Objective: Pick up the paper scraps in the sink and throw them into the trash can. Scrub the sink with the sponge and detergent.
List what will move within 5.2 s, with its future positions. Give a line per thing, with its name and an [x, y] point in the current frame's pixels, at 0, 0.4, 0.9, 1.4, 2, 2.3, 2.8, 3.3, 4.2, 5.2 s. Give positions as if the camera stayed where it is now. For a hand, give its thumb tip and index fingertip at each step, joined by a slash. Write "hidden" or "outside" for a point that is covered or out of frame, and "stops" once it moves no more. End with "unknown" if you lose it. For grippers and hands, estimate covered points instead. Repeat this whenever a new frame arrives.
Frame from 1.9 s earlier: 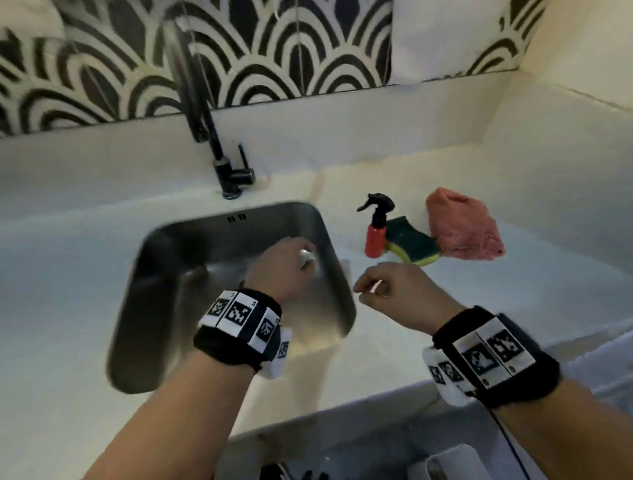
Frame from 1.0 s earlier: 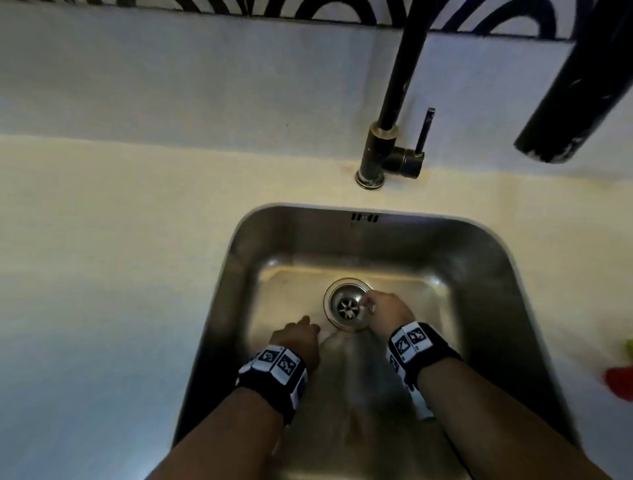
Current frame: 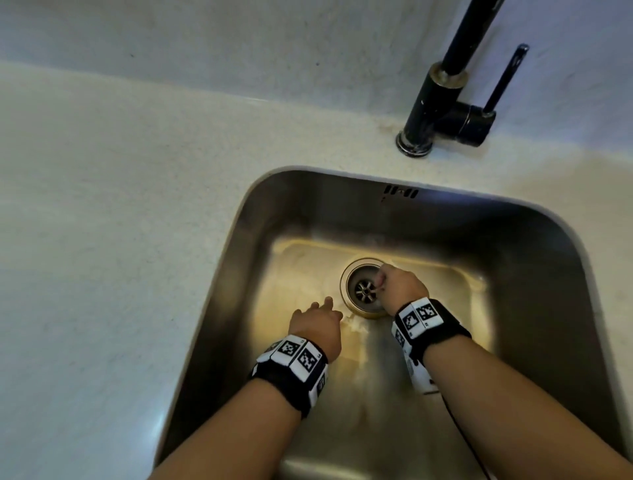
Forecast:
small white paper scrap: [377, 290] [417, 297] outside outside outside outside hidden hidden hidden hidden
yellow and green sponge: outside outside outside outside outside outside outside outside outside [407, 315]
left hand: [327, 334]/[338, 314] [345, 306]/[355, 292] [578, 403]/[580, 355] outside outside outside outside outside [519, 405]/[532, 386] [466, 331]/[437, 314]
right hand: [385, 289]/[377, 286] [424, 286]/[420, 289] outside outside outside outside outside outside outside [582, 342]/[595, 291]

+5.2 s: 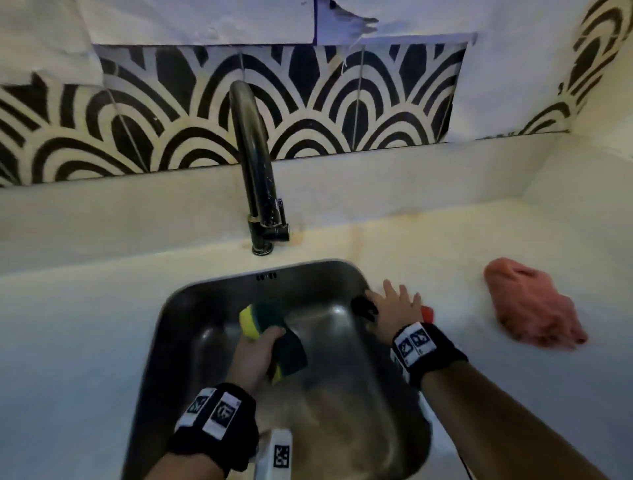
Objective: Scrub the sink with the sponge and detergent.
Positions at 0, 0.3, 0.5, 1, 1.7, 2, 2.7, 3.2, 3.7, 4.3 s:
yellow and green sponge: [274, 339] [269, 349] [274, 337] [271, 304] [265, 319] [270, 310] [267, 317] [291, 326] [330, 315] [341, 312]
red spray bottle with black trigger: [420, 314] [381, 304] [372, 299] [338, 326] [336, 349] [331, 344] [339, 343] [396, 291] [423, 288] [460, 276]
left hand: [288, 326]/[283, 329] [281, 339]/[257, 335] [283, 327]/[267, 321] [254, 280]/[246, 293] [274, 309]/[258, 309] [295, 310]/[261, 300] [268, 305]/[254, 300] [297, 313]/[291, 316] [331, 308]/[327, 305] [337, 301]/[333, 303]
right hand: [368, 317]/[366, 290] [380, 306]/[376, 297] [373, 306]/[373, 297] [300, 306]/[308, 307] [291, 312]/[293, 321] [291, 307]/[282, 319] [301, 294]/[303, 333] [376, 258]/[376, 258] [406, 273]/[407, 261] [420, 267]/[428, 240]

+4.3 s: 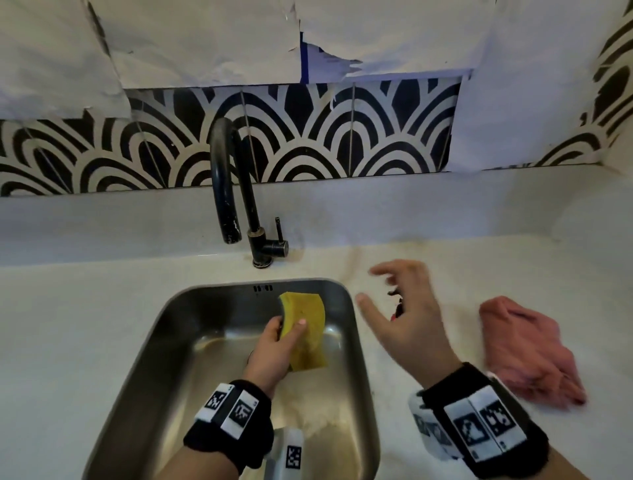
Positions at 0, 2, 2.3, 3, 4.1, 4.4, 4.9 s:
yellow and green sponge: [304, 330] hidden [157, 473] [225, 321] outside [165, 366] [148, 430]
left hand: [303, 318]/[302, 320] [150, 342]/[160, 313] [147, 340]/[158, 320] [150, 335]/[159, 316] [134, 350]/[146, 328] [127, 349]/[136, 342] [121, 354]/[137, 339]

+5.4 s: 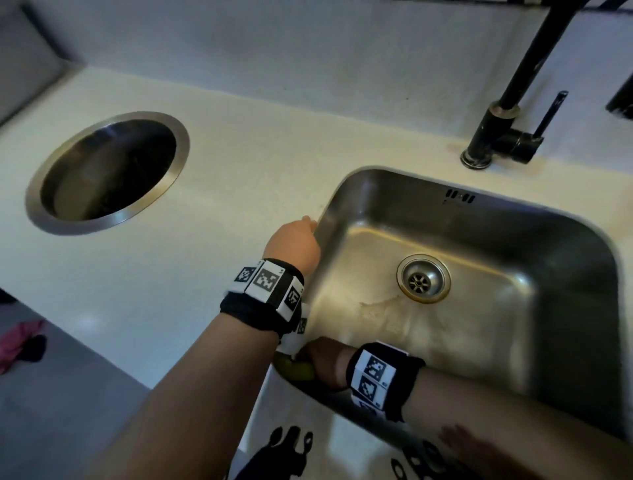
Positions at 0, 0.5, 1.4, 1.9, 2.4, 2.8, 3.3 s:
yellow and green sponge: [295, 369] [381, 420] [328, 392] [401, 342] [487, 281] [535, 254] [575, 312]
left hand: [300, 242]/[311, 223] [297, 264]/[304, 253] [303, 254]/[310, 238] [407, 274]/[397, 258] [496, 279]/[478, 259] [542, 262]/[525, 247] [581, 322]/[587, 304]
right hand: [280, 369]/[302, 387] [387, 433]/[388, 430] [308, 392]/[320, 396] [410, 355]/[398, 326] [544, 311]/[549, 278] [631, 333]/outside outside/[619, 290]

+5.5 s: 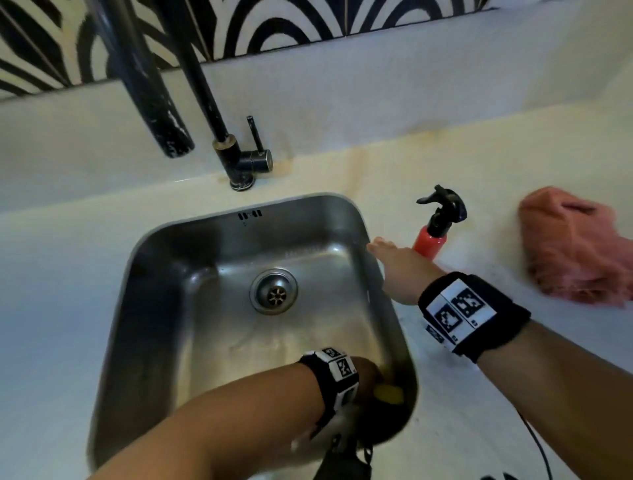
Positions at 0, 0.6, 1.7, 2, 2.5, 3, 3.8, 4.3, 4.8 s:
yellow and green sponge: [387, 398] [380, 298] [314, 372] [248, 356] [216, 460] [335, 431] [184, 286] [196, 400] [214, 343]
left hand: [381, 403]/[376, 396] [378, 311]/[381, 312] [300, 375]/[317, 355] [233, 360]/[241, 325] [159, 341]/[143, 315] [162, 325]/[149, 299] [112, 315]/[120, 290] [108, 318]/[121, 289] [114, 299]/[124, 287]
right hand: [392, 272]/[368, 240] [405, 281]/[373, 245] [347, 341]/[323, 297] [253, 369]/[249, 338] [239, 450]/[228, 462] [343, 416]/[340, 413] [191, 290]/[184, 281] [195, 413]/[200, 411] [214, 343]/[207, 341]

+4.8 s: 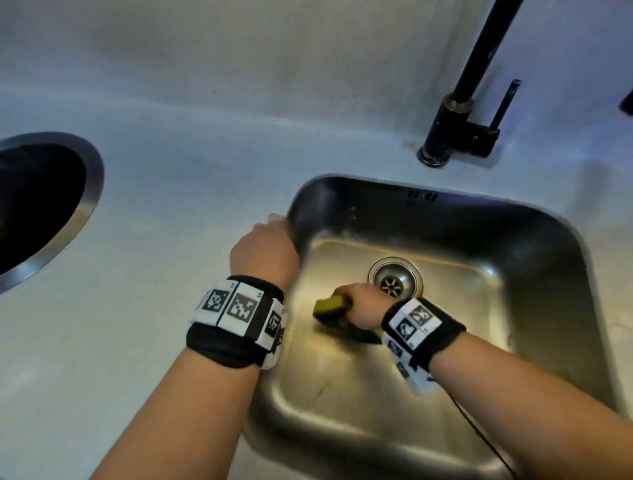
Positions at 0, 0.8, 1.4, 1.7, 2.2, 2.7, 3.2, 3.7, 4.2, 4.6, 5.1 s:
yellow and green sponge: [338, 316] [337, 334] [332, 433] [386, 292] [392, 254] [383, 342] [375, 448] [453, 260] [413, 331] [397, 423] [435, 278]
left hand: [281, 238]/[286, 227] [289, 227]/[283, 229] [277, 237]/[278, 222] [314, 225]/[312, 180] [353, 215]/[360, 167] [359, 218]/[368, 169] [366, 229]/[376, 190] [370, 316]/[382, 300] [348, 333]/[348, 324] [348, 334]/[348, 329] [388, 233]/[398, 210]
right hand: [340, 317]/[331, 310] [333, 349]/[330, 354] [336, 434]/[341, 431] [397, 305]/[392, 288] [393, 268]/[386, 266] [381, 356]/[368, 361] [381, 438]/[388, 430] [462, 269]/[457, 261] [410, 335]/[406, 337] [405, 418]/[409, 422] [447, 285]/[433, 272]

